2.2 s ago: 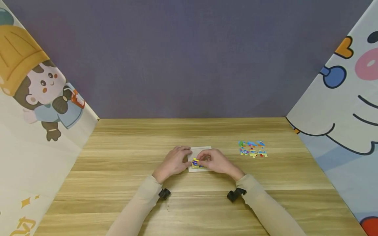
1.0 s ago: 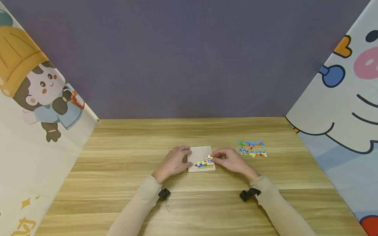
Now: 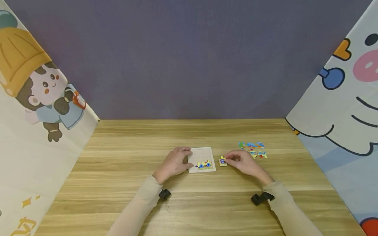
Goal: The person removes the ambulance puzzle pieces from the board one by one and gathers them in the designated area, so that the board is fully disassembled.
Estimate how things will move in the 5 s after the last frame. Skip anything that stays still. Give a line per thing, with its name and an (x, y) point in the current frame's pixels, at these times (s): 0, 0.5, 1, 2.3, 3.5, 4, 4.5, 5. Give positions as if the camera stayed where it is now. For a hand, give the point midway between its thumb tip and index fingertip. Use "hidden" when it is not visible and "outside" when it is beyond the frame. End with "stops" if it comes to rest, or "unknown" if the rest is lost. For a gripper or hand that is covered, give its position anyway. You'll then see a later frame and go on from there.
yellow puzzle piece with dark blue stripe: (223, 161) (232, 161) (244, 162) (246, 164) stops
right hand: (227, 161) (236, 161) (248, 162) (246, 162) (202, 167) stops

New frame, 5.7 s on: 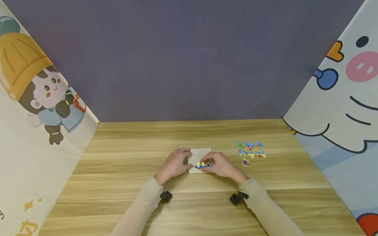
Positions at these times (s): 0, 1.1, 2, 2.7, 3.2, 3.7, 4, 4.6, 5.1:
yellow puzzle piece with blue wheel and side tab: (200, 166) (201, 166) (211, 162) (225, 163) (234, 164) (242, 163) (249, 162) (256, 163) (256, 163)
right hand: (202, 168) (203, 165) (216, 161) (229, 160) (238, 160) (247, 160) (254, 158) (260, 160) (261, 160)

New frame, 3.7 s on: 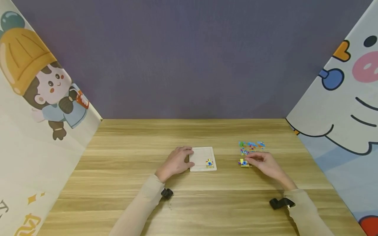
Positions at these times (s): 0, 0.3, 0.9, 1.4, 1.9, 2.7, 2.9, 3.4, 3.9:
yellow puzzle piece with blue wheel and side tab: (244, 163) (251, 161) (258, 163) (258, 163) (257, 163) hidden hidden hidden (258, 163)
right hand: (249, 159) (256, 158) (262, 159) (263, 160) (261, 159) (250, 159) (246, 159) (233, 159) (222, 160)

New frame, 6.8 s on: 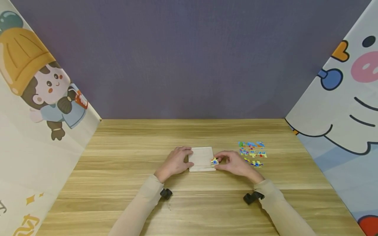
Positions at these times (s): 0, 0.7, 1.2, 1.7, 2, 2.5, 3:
yellow corner puzzle piece with blue wheel: (215, 162) (225, 161) (233, 160) (244, 158) (251, 158) (264, 158) (266, 163)
right hand: (216, 164) (227, 163) (234, 162) (246, 160) (254, 159) (266, 159) (271, 164)

